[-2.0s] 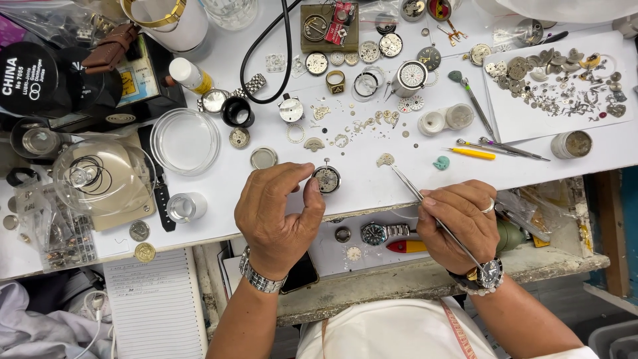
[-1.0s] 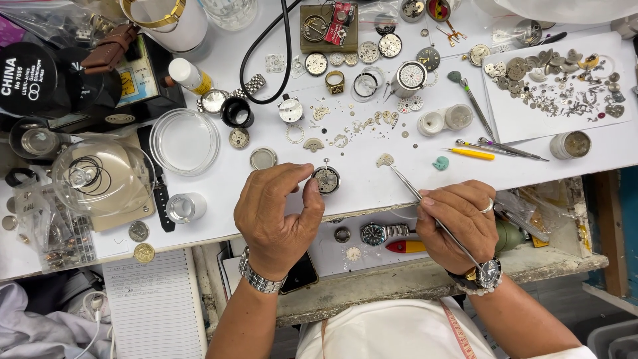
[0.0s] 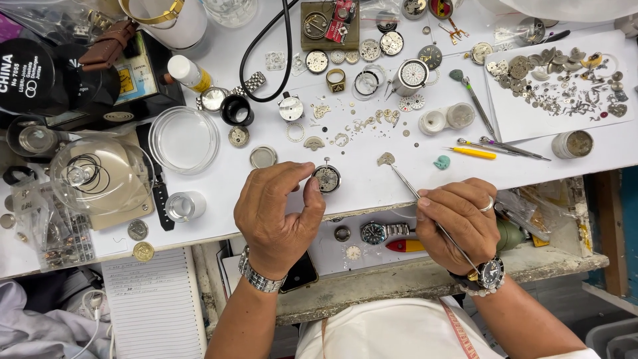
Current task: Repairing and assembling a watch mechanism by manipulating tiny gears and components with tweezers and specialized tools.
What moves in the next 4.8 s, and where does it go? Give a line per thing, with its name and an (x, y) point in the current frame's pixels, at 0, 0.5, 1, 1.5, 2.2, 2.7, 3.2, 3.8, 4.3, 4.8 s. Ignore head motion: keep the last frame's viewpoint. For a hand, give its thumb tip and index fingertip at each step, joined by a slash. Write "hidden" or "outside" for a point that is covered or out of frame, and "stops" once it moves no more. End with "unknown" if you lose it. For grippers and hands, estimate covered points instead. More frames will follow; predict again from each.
metal tweezers: (434, 216) (436, 230) (440, 226) (433, 222) (430, 228) (416, 226) (452, 236) (454, 230) (445, 226) (437, 222)
small metal watch bridge plate: (386, 159) (386, 159) (386, 159) (385, 159) (387, 161) (386, 162) (390, 173) (390, 173) (390, 173) (395, 166)
left hand: (310, 176)/(312, 165) (310, 178)/(311, 167) (310, 177)/(312, 168) (310, 178)/(312, 167) (311, 178)/(311, 167) (310, 179)/(311, 168) (309, 180)/(312, 169) (311, 176)/(309, 169) (333, 191)/(307, 155) (340, 189)/(307, 150)
right hand: (415, 205)/(416, 203) (420, 218)/(424, 215) (422, 210)/(422, 207) (415, 208)/(415, 205) (414, 212)/(414, 212) (407, 213)/(398, 211) (430, 213)/(442, 223) (441, 217)/(441, 216) (437, 216)/(434, 218) (431, 210)/(429, 215)

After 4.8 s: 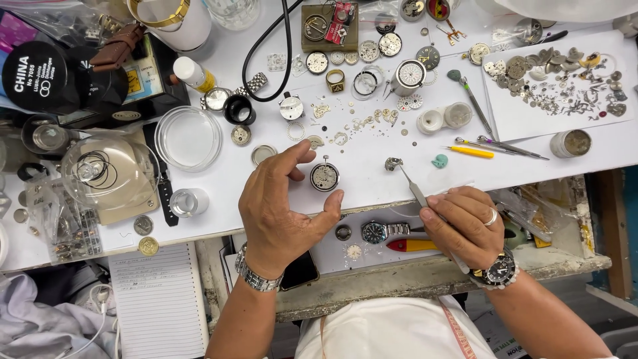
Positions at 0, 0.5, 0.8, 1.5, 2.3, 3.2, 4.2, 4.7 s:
metal tweezers: (434, 218) (434, 218) (438, 221) (424, 224) (426, 227) (467, 210) (357, 270) (365, 247)
small metal watch bridge plate: (393, 164) (391, 163) (393, 165) (376, 165) (376, 167) (387, 173) stops
green rubber dust blower: (512, 235) (512, 235) hidden hidden hidden hidden (487, 237) (465, 163)
left hand: (338, 186)/(305, 147) (336, 186)/(306, 144) (340, 186)/(303, 145) (342, 192)/(290, 135) (351, 192)/(289, 134) (354, 196)/(269, 135) (370, 241)/(377, 234) (375, 217)/(385, 215)
right hand: (428, 207)/(426, 212) (428, 206)/(427, 210) (432, 211)/(429, 215) (420, 210)/(413, 216) (420, 212)/(415, 218) (451, 203)/(457, 200) (475, 248)/(469, 225) (489, 139)/(480, 130)

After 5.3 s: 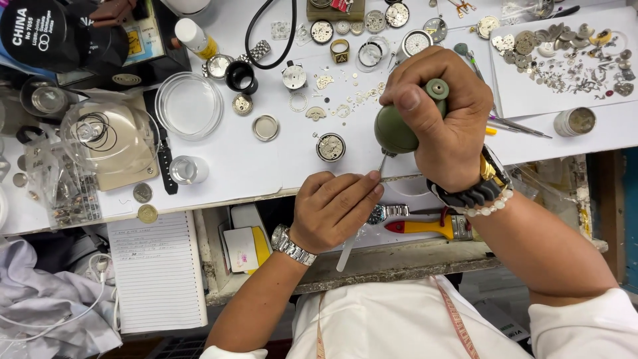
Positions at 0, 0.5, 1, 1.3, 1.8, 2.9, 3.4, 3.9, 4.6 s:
metal tweezers: (361, 214) (362, 217) (355, 219) (354, 224) (352, 225) (375, 250) (498, 267) (445, 211) (466, 210)
watch movement in round holder: (331, 148) (331, 148) (331, 148) (331, 148) (331, 148) (331, 148) (331, 148) (331, 148) (345, 143)
green rubber dust blower: (401, 127) (421, 139) (359, 139) (327, 145) (303, 154) (479, 231) (510, 221) stops
left hand: (374, 189)/(380, 189) (378, 188)/(383, 190) (370, 193)/(376, 194) (367, 195)/(374, 194) (365, 197)/(371, 199) (374, 242)/(377, 238) (434, 263)/(418, 230) (358, 162)/(304, 123) (355, 159)/(317, 122)
right hand: (405, 86)/(399, 98) (431, 104)/(416, 114) (370, 97)/(359, 96) (323, 102)/(328, 114) (300, 117)/(307, 124) (453, 234)/(469, 215) (472, 260)/(447, 228) (434, 198)/(423, 192) (443, 188)/(444, 183)

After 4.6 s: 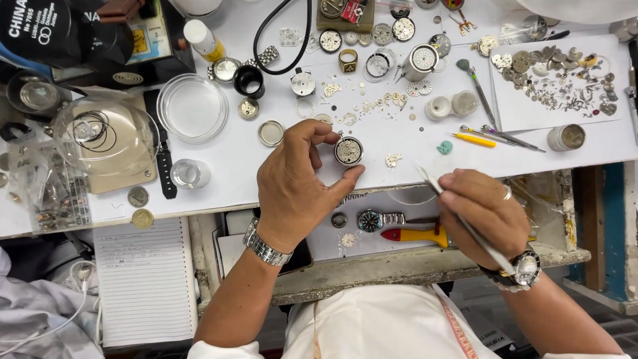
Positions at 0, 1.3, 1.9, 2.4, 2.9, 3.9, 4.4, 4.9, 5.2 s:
metal tweezers: (467, 221) (409, 216) (410, 215) (410, 214) (414, 205) (410, 204) (446, 209) (443, 251) (442, 270)
small metal watch bridge plate: (393, 160) (354, 154) stops
left hand: (358, 168)/(323, 130) (371, 168)/(323, 118) (369, 168)/(322, 110) (369, 168)/(323, 110) (370, 170)/(323, 110) (369, 171)/(326, 114) (370, 188)/(337, 156) (285, 307)/(275, 300) (327, 290)/(324, 282)
right hand: (443, 199)/(446, 195) (393, 203)/(392, 197) (395, 201)/(391, 196) (394, 202)/(391, 195) (396, 194)/(397, 192) (393, 192)/(395, 191) (421, 196)/(425, 186) (559, 320)/(551, 324) (415, 267)/(418, 259)

